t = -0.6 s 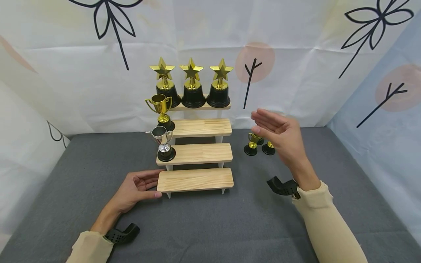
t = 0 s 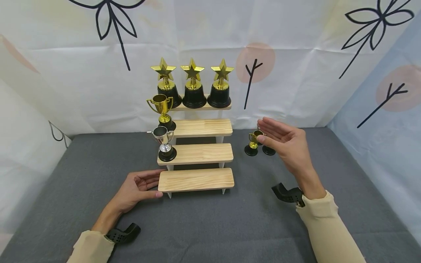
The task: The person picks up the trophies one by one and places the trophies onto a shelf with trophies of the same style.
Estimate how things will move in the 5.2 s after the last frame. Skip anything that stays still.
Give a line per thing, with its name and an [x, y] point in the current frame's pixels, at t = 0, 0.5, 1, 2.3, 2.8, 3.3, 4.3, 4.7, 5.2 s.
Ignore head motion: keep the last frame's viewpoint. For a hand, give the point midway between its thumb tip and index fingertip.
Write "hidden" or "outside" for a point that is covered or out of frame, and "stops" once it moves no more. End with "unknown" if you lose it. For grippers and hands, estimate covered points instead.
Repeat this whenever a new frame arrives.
right hand: [261, 128] [265, 128] [277, 123] [276, 136] [271, 141] [271, 142] [269, 144] [269, 142] [271, 140]

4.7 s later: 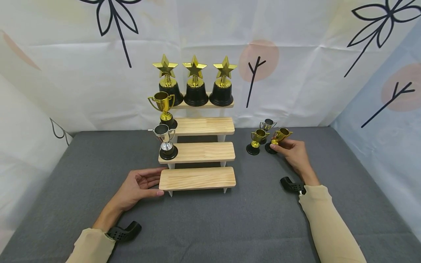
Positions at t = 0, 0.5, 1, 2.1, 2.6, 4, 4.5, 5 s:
small gold cup trophy with black base: [278, 140] [279, 138] [285, 130] [288, 121] [286, 121] [253, 135] [237, 130] [221, 121]
right hand: [271, 142] [274, 139] [278, 132] [279, 125] [276, 126] [243, 142] [230, 138] [213, 128]

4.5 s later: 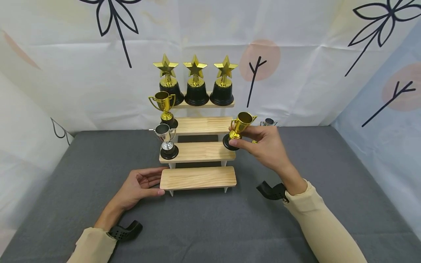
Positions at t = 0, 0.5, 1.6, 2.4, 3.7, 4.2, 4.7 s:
small gold cup trophy with black base: [237, 130] [221, 121] [202, 111] [198, 110] stops
right hand: [230, 137] [214, 128] [195, 119] [192, 118] [192, 119] [199, 118] [211, 121]

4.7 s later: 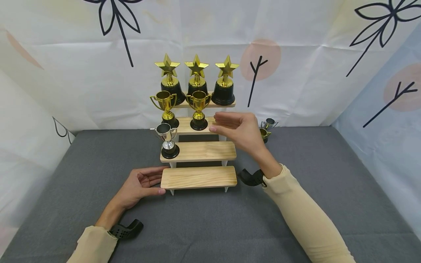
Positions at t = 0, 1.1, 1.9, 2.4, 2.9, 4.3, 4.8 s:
right hand: [212, 121] [242, 130] [266, 124] [265, 128] [264, 130] [254, 143] [254, 144]

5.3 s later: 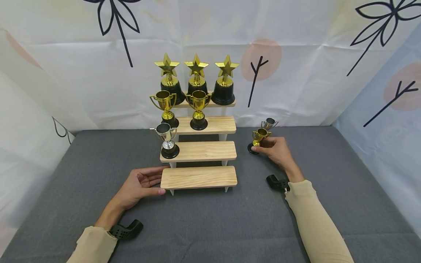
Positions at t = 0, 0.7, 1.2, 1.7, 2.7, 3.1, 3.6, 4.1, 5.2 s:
small gold cup trophy with black base: [257, 141] [257, 139] [257, 135] [257, 132] [258, 129] [258, 126] [256, 117] [245, 110] [232, 110]
right hand: [253, 145] [253, 145] [253, 141] [252, 138] [250, 135] [251, 132] [248, 123] [238, 117] [226, 118]

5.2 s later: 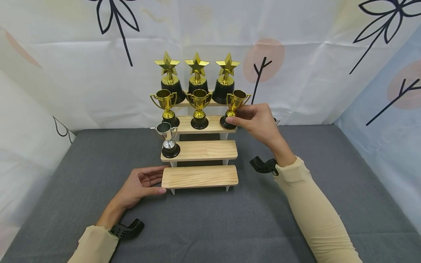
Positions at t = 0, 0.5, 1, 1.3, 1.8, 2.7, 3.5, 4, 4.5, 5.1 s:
right hand: [227, 117] [225, 116] [225, 117] [224, 117] [224, 117] [224, 116] [228, 115] [238, 115] [249, 122] [257, 123]

